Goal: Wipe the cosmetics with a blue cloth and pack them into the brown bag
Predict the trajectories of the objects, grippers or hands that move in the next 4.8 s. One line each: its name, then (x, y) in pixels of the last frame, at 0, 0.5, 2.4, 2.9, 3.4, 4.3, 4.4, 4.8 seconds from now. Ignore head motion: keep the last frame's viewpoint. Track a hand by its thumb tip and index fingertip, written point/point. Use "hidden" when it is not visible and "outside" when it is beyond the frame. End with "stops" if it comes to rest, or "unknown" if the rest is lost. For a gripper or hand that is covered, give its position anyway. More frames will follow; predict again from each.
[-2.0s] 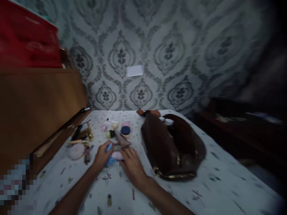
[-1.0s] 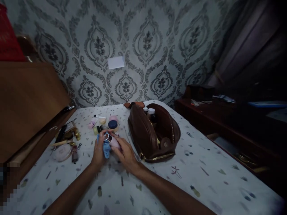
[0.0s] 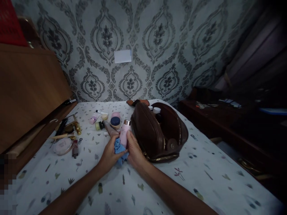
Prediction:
blue cloth: (120, 149) (116, 151) (110, 150) (115, 154) (110, 144) (124, 160) (124, 152) (139, 129)
pale pink tube with silver cap: (125, 134) (124, 135) (117, 142) (125, 138) (129, 169) (144, 183) (145, 182) (161, 158)
left hand: (127, 148)/(123, 137) (120, 141)/(118, 142) (111, 135)/(112, 133) (119, 140)/(118, 141) (112, 137)/(116, 135) (132, 148)/(129, 156) (132, 146)/(131, 153) (148, 122)/(149, 123)
right hand: (128, 130)/(123, 130) (124, 134)/(117, 129) (114, 142)/(116, 136) (127, 131)/(128, 128) (118, 151)/(120, 149) (136, 162)/(131, 161) (137, 161)/(133, 161) (159, 139)/(149, 137)

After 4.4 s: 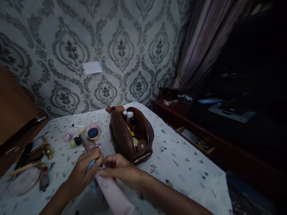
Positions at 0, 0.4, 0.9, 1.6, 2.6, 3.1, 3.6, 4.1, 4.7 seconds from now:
blue cloth: (92, 167) (101, 141) (108, 144) (119, 147) (118, 150) stops
pale pink tube with silver cap: (112, 193) (119, 165) (125, 136) (143, 112) (135, 126) (136, 124) (136, 125) (135, 125) (134, 123)
left hand: (100, 159)/(101, 166) (107, 134)/(112, 132) (116, 135)/(121, 133) (116, 137)/(127, 134) (116, 139)/(126, 134) stops
right hand: (98, 175)/(103, 174) (110, 150)/(111, 147) (129, 125)/(130, 125) (146, 108)/(149, 95) (135, 121)/(134, 118) (137, 116)/(138, 117) (137, 118)/(135, 113) (136, 120)/(133, 113) (137, 122)/(133, 113)

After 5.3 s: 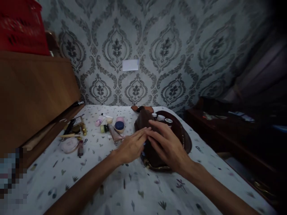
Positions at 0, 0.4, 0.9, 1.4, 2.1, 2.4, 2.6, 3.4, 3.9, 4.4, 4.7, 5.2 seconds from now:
blue cloth: (144, 145) (112, 142) (110, 142) (107, 141) (100, 144) (101, 145) (100, 145) (99, 143) (97, 143) (103, 142) (106, 141) (105, 150)
shiny rose-gold tube: (115, 134) (116, 136) (112, 131) (112, 132) (111, 138) (112, 138) (111, 138) (107, 140) (108, 141) (109, 137) (111, 135) (110, 147)
left hand: (140, 143)/(152, 134) (110, 135)/(115, 130) (109, 134)/(112, 132) (104, 135)/(108, 130) (102, 128)/(103, 128) (102, 128)/(103, 129) (105, 128)/(104, 131) (104, 127)/(102, 126) (101, 126)/(100, 126) unknown
right hand: (152, 138)/(145, 133) (117, 144)/(115, 135) (117, 141)/(113, 134) (117, 139)/(116, 135) (119, 136)/(118, 139) (117, 138)/(117, 141) (114, 141)/(114, 141) (110, 147)/(110, 140) (117, 139)/(114, 142) (115, 138)/(115, 137) (112, 139)/(113, 135) (109, 141)/(111, 138)

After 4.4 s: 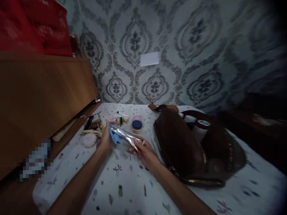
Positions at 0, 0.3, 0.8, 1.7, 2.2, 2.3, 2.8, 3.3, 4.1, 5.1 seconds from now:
blue cloth: (121, 141) (124, 141) (123, 150) (123, 152) (122, 148) (123, 149) (120, 151) (128, 138) (126, 138) (128, 143)
shiny rose-gold tube: (127, 137) (129, 134) (128, 147) (128, 150) (128, 153) (128, 157) (128, 159) (131, 148) (126, 150) (130, 155)
right hand: (134, 139)/(133, 137) (131, 139)/(131, 135) (128, 141)/(128, 138) (127, 143)/(128, 136) (125, 145)/(126, 138) (125, 146)/(125, 140) (124, 145)/(124, 141) (132, 138)/(135, 135) (134, 137)/(137, 135) (137, 140)/(138, 135)

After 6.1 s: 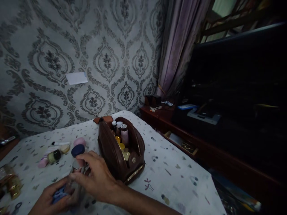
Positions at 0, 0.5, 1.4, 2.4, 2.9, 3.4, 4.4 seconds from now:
blue cloth: (60, 195) (72, 204) (110, 176) (114, 169) stops
shiny rose-gold tube: (76, 182) (90, 172) (132, 148) (136, 133) (132, 136) (128, 140) (128, 138)
brown leather cosmetics bag: (122, 149) (122, 149) (123, 155) (122, 150) stops
left hand: (73, 192)/(73, 183) (87, 186)/(91, 177) (117, 165)/(120, 151) (105, 174)/(131, 165) (107, 175)/(130, 167) (106, 175)/(129, 167) (109, 175)/(129, 167)
right hand: (69, 178)/(73, 163) (94, 164)/(93, 149) (139, 133)/(134, 119) (143, 127)/(141, 112) (132, 130)/(129, 123) (125, 137)/(124, 130) (127, 135)/(126, 127)

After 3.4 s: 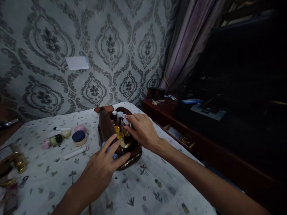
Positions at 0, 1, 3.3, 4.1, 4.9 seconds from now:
blue cloth: (112, 154) (113, 154) (58, 168) (62, 168) (21, 175)
left hand: (105, 159)/(127, 153) (107, 159)/(127, 153) (51, 159)/(61, 148) (56, 163)/(63, 157) outside/(2, 172)
right hand: (125, 126)/(124, 118) (128, 124)/(127, 116) (118, 166)/(108, 162) (72, 166)/(70, 166) (71, 168)/(69, 170)

